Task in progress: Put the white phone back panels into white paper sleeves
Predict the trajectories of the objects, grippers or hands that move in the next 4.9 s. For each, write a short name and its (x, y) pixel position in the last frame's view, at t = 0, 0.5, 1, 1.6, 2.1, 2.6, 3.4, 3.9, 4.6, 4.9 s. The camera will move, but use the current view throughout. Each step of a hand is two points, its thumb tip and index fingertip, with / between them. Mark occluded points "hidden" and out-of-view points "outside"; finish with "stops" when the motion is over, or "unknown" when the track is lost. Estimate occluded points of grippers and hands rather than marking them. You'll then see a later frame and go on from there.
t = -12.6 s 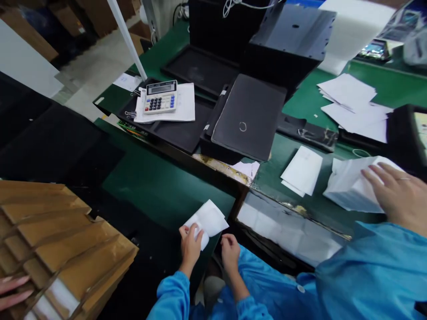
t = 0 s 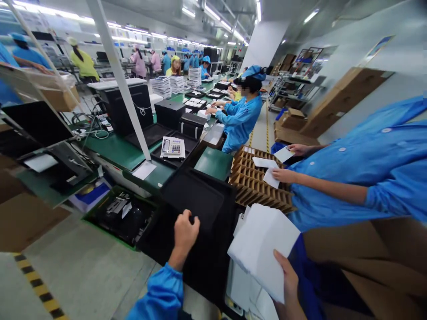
stack of white paper sleeves: (262, 247) (244, 247) (225, 247) (183, 218) (226, 234) (228, 242) (197, 225) (192, 217) stops
shallow black tray: (192, 197) (203, 198) (206, 190) stops
white phone back panel: hidden hidden hidden hidden (293, 308) (298, 313) outside (271, 251) (318, 275) (324, 277)
white paper sleeve: hidden hidden hidden hidden hidden hidden hidden (199, 222) (225, 237) (230, 241)
left hand: (193, 218)/(191, 215) (200, 212)/(199, 201) (190, 201)/(193, 195) (177, 226)/(173, 216) (240, 270)/(224, 249) outside (202, 237)/(198, 234) (188, 225)/(192, 227) (215, 239)/(231, 241) (214, 240)/(230, 234)

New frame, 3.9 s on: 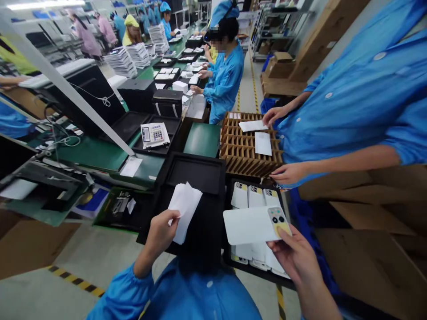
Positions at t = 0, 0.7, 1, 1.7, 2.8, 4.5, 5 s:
stack of white paper sleeves: (180, 206) (180, 206) (180, 206) (180, 206) (166, 217) (180, 214) (171, 232)
white phone back panel: (256, 225) (280, 237) (287, 237) (276, 221) hidden (211, 207) (211, 207)
white paper sleeve: (187, 212) (209, 224) (215, 226) (168, 226) (193, 210) hidden hidden
left hand: (176, 218)/(181, 219) (201, 228)/(215, 227) (200, 229)/(213, 221) (167, 226)/(169, 213) (150, 239)/(144, 220) (172, 216)/(173, 206) (120, 232)/(144, 207)
right hand: (278, 231)/(275, 225) (316, 245)/(297, 220) (324, 248)/(306, 218) (294, 235)/(288, 227) (199, 229)/(205, 224) (175, 217)/(175, 216) (169, 251)/(169, 216)

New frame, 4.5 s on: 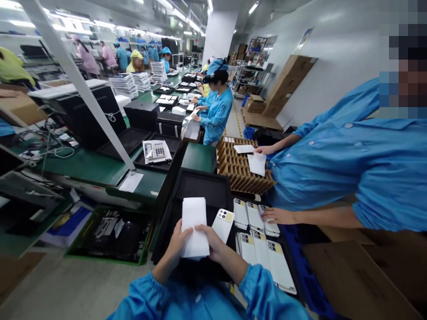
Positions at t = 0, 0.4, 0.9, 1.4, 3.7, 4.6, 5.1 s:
stack of white paper sleeves: (195, 227) (196, 242) (195, 244) (198, 235) (182, 225) stops
white phone back panel: (222, 226) (222, 226) (222, 226) (222, 226) (231, 236) (301, 231) (283, 247)
left hand: (192, 227)/(186, 219) (154, 240)/(163, 219) (187, 249)/(180, 212) (188, 255)/(184, 215) outside (278, 263)/(267, 266) (280, 257)/(265, 273)
right hand: (195, 228)/(191, 229) (206, 255)/(194, 225) (191, 222)/(180, 214) unknown

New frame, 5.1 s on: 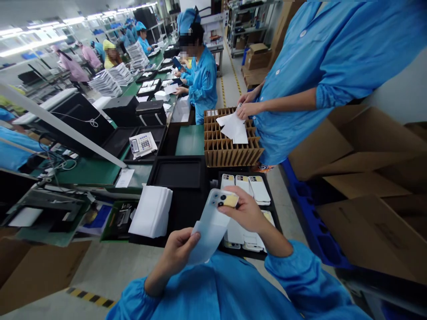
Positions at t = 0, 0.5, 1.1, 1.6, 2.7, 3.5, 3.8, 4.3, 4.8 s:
white phone back panel: (213, 222) (199, 240) (192, 235) (190, 170) (179, 168) stops
white paper sleeve: (206, 240) (199, 241) (193, 237) (191, 171) (179, 168) stops
white phone back panel: (267, 228) (267, 228) (267, 228) (267, 228) (267, 228) (277, 229) (313, 222) (265, 230) (263, 199)
white paper sleeve: hidden hidden hidden hidden hidden (249, 255) (257, 258) (228, 247) (226, 239)
left hand: (201, 233)/(197, 247) (194, 224)/(194, 240) (181, 213)/(187, 218) (140, 208)/(139, 203) unknown
right hand: (220, 208)/(218, 193) (210, 216)/(199, 215) (197, 231)/(195, 220) (190, 171)/(191, 167) (271, 227)/(269, 228) (279, 221)/(278, 217) (335, 214)/(325, 212) (284, 222)/(274, 194) (278, 198)/(288, 174)

